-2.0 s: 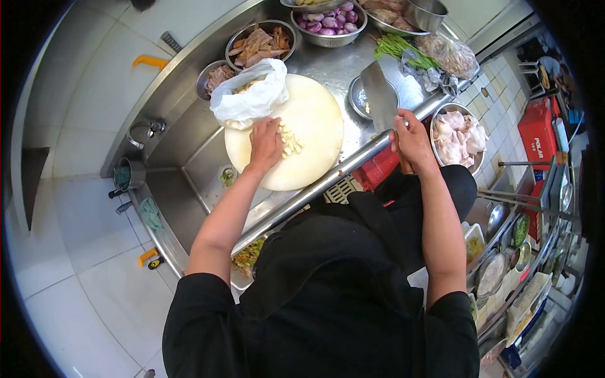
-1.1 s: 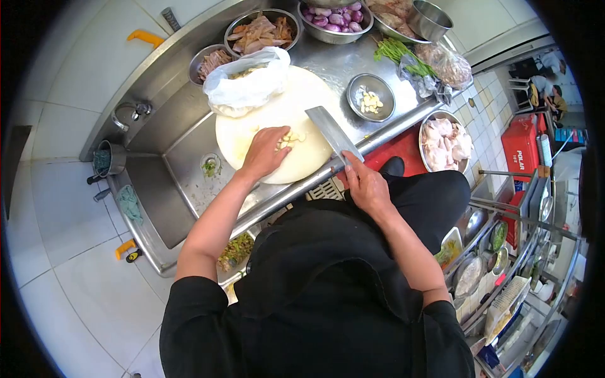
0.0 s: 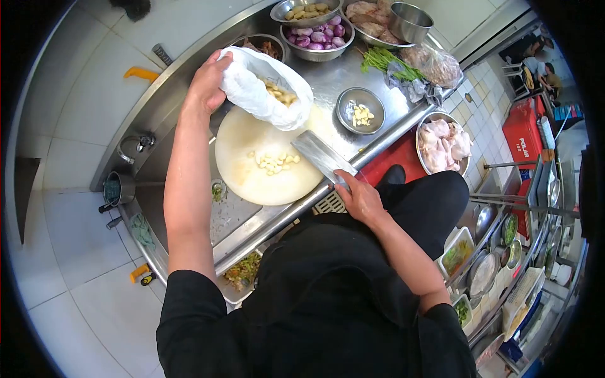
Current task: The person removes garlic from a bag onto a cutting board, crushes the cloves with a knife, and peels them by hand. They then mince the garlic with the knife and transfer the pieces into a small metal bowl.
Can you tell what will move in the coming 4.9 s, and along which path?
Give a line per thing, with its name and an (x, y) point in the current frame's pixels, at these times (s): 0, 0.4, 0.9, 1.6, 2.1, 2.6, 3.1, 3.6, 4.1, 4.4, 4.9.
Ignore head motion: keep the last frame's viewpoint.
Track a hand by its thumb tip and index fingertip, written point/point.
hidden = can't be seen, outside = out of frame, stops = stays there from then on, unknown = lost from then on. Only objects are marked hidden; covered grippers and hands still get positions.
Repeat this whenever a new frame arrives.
steel cleaver with wooden handle: (323, 157) (321, 146) (305, 102) (323, 158) (317, 165) (322, 162) (314, 151) (313, 152) (314, 163) (312, 160) (311, 149)
white plastic bag of garlic: (268, 89) (258, 104) (253, 103) stops
handful of garlic cloves: (275, 163) (275, 163) (275, 163) (285, 160) (260, 166) (260, 166) (271, 163) (282, 160) (259, 162) (259, 162) (265, 156)
left hand: (231, 54)/(235, 50) (217, 96)/(224, 95) (207, 94)/(216, 92) (282, 169)/(279, 157) (315, 134)/(314, 124) (318, 134)/(316, 118) (290, 133)/(292, 123) (283, 165)/(282, 158) (313, 136)/(308, 121) (310, 133)/(303, 119) (259, 153)/(263, 144)
right hand: (338, 187)/(339, 172) (337, 181)/(338, 165) (323, 131)/(324, 118) (338, 193)/(338, 174) (327, 194)/(320, 175) (326, 192)/(314, 173) (329, 181)/(319, 162) (330, 183)/(321, 162) (321, 193)/(309, 174) (319, 190)/(307, 172) (324, 182)/(317, 161)

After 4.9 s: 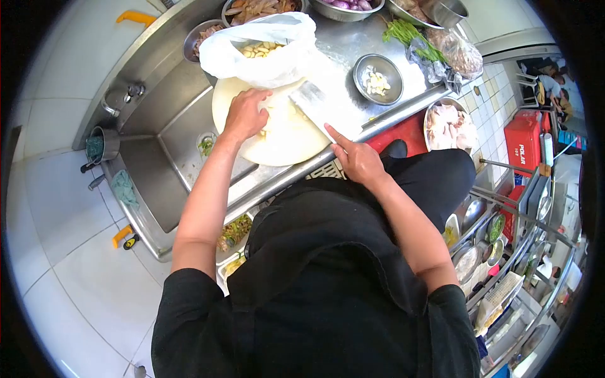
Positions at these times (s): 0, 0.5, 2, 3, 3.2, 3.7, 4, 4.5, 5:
steel cleaver with wooden handle: (324, 111) (320, 120) (312, 124) (322, 123) (318, 113) (304, 128) (314, 134) (313, 119) (317, 127)
handful of garlic cloves: (272, 112) hidden (257, 139) stops
left hand: (263, 108)/(269, 98) (283, 93)/(287, 84) (261, 106)/(262, 96) (314, 98)/(314, 87) (261, 120)/(260, 107) (260, 113)/(261, 103) (311, 98)/(306, 84) (314, 92)/(305, 74) (317, 103)/(312, 90)
right hand: (335, 148)/(329, 124) (328, 157)/(321, 132) (327, 161)/(319, 136) (323, 152)/(312, 130) (331, 149)/(325, 125) (323, 164)/(313, 140) (320, 167)/(308, 145) (324, 148)/(308, 129) (322, 159)/(312, 137)

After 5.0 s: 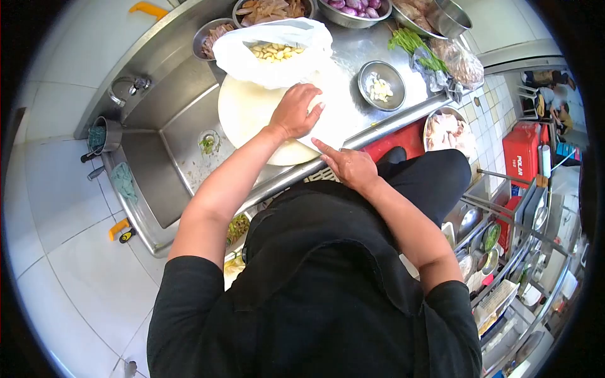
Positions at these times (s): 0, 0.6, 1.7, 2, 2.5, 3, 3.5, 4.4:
steel cleaver with wooden handle: (321, 129) (320, 132) (318, 118) (312, 125) (309, 137) (308, 130) (300, 132) (299, 136)
handful of garlic cloves: (274, 128) (274, 128) (274, 128) (282, 139) (273, 139) (269, 139) (266, 139) hidden
left hand: (322, 105)/(318, 93) (323, 112)/(319, 92) (281, 148)/(277, 126) (278, 139)/(268, 123) (307, 107)/(298, 89) (308, 100)/(298, 78) (264, 97)/(266, 93) (287, 100)/(286, 87)
right hand: (325, 160)/(316, 139) (324, 159)/(312, 140) (332, 149)/(324, 126) (330, 158)/(320, 136) (318, 167)/(306, 147) (317, 156)/(304, 138) (319, 161)/(307, 141) (313, 167)/(308, 136)

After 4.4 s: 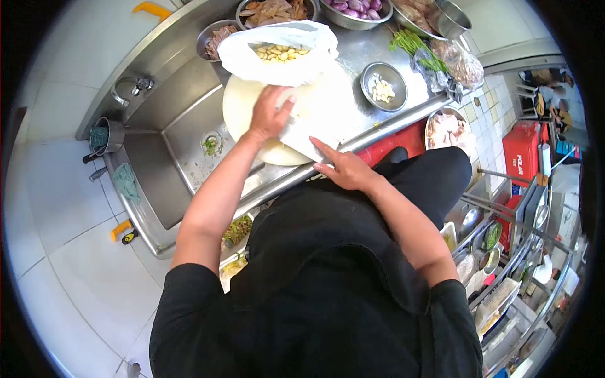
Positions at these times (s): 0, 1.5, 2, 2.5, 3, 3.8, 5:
steel cleaver with wooden handle: (304, 136) (322, 137) (354, 138) (444, 104) (417, 83) (405, 82) (400, 82)
handful of garlic cloves: hidden (308, 127) (342, 99) (407, 88) hidden hidden hidden
left hand: (292, 100)/(291, 88) (318, 132)/(300, 105) (349, 96)/(346, 86) (392, 55)/(390, 51) (299, 80)/(306, 67) (306, 59)/(302, 50) (292, 122)/(292, 104)
right hand: (318, 166)/(313, 136) (334, 160)/(328, 152) (353, 150)/(349, 141) (443, 128)/(440, 126) (421, 112)/(423, 106) (410, 113)/(411, 105) (408, 110)/(406, 105)

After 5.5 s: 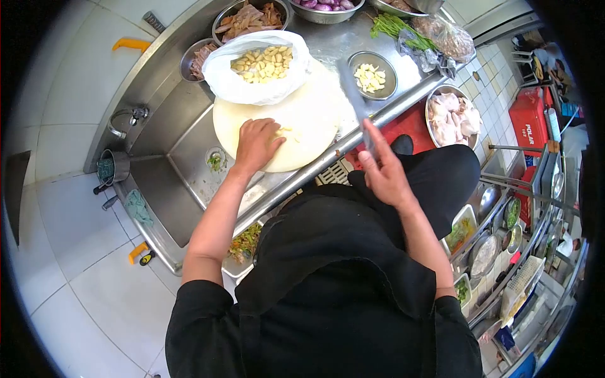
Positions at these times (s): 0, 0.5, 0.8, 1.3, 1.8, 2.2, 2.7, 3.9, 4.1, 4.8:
steel cleaver with wooden handle: (354, 96) (320, 133) (320, 138) (322, 134) (324, 123) (323, 124) (320, 118) (313, 126) (316, 131) (311, 127)
handful of garlic cloves: (285, 134) (248, 128) stops
left hand: (281, 139)/(277, 125) (294, 107)/(294, 97) (322, 108)/(320, 94) (321, 109)/(321, 88) (302, 78)/(314, 79) (315, 103)/(317, 90) (318, 101)/(315, 77) (279, 107)/(280, 99) (312, 101)/(312, 93) (307, 97)/(302, 83)
right hand: (364, 151)/(364, 126) (333, 165)/(326, 144) (330, 167)/(321, 145) (329, 164)/(315, 143) (339, 156)/(329, 134) (325, 155)/(314, 134) (322, 149)/(308, 129) (327, 159)/(315, 136) (326, 162)/(312, 140) (321, 158)/(307, 137)

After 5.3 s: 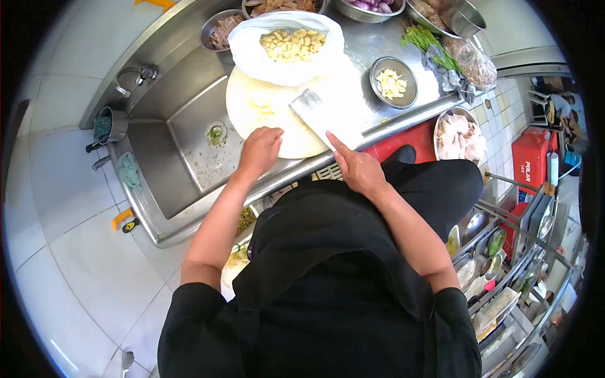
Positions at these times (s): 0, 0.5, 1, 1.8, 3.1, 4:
steel cleaver with wooden handle: (324, 119) (326, 131) (327, 129) (329, 118) (322, 121) (321, 117)
handful of garlic cloves: (262, 109) (262, 109) (262, 109) (291, 120) (302, 143) (302, 143)
left hand: (280, 139)/(282, 129) (315, 97)/(314, 83) (326, 94)/(322, 80) (280, 126)/(280, 113) (324, 93)/(325, 83) (272, 106)/(274, 98)
right hand: (338, 155)/(332, 131) (334, 166)/(326, 141) (333, 160)/(325, 137) (340, 155)/(336, 130) (321, 149)/(312, 127) (333, 153)/(328, 129)

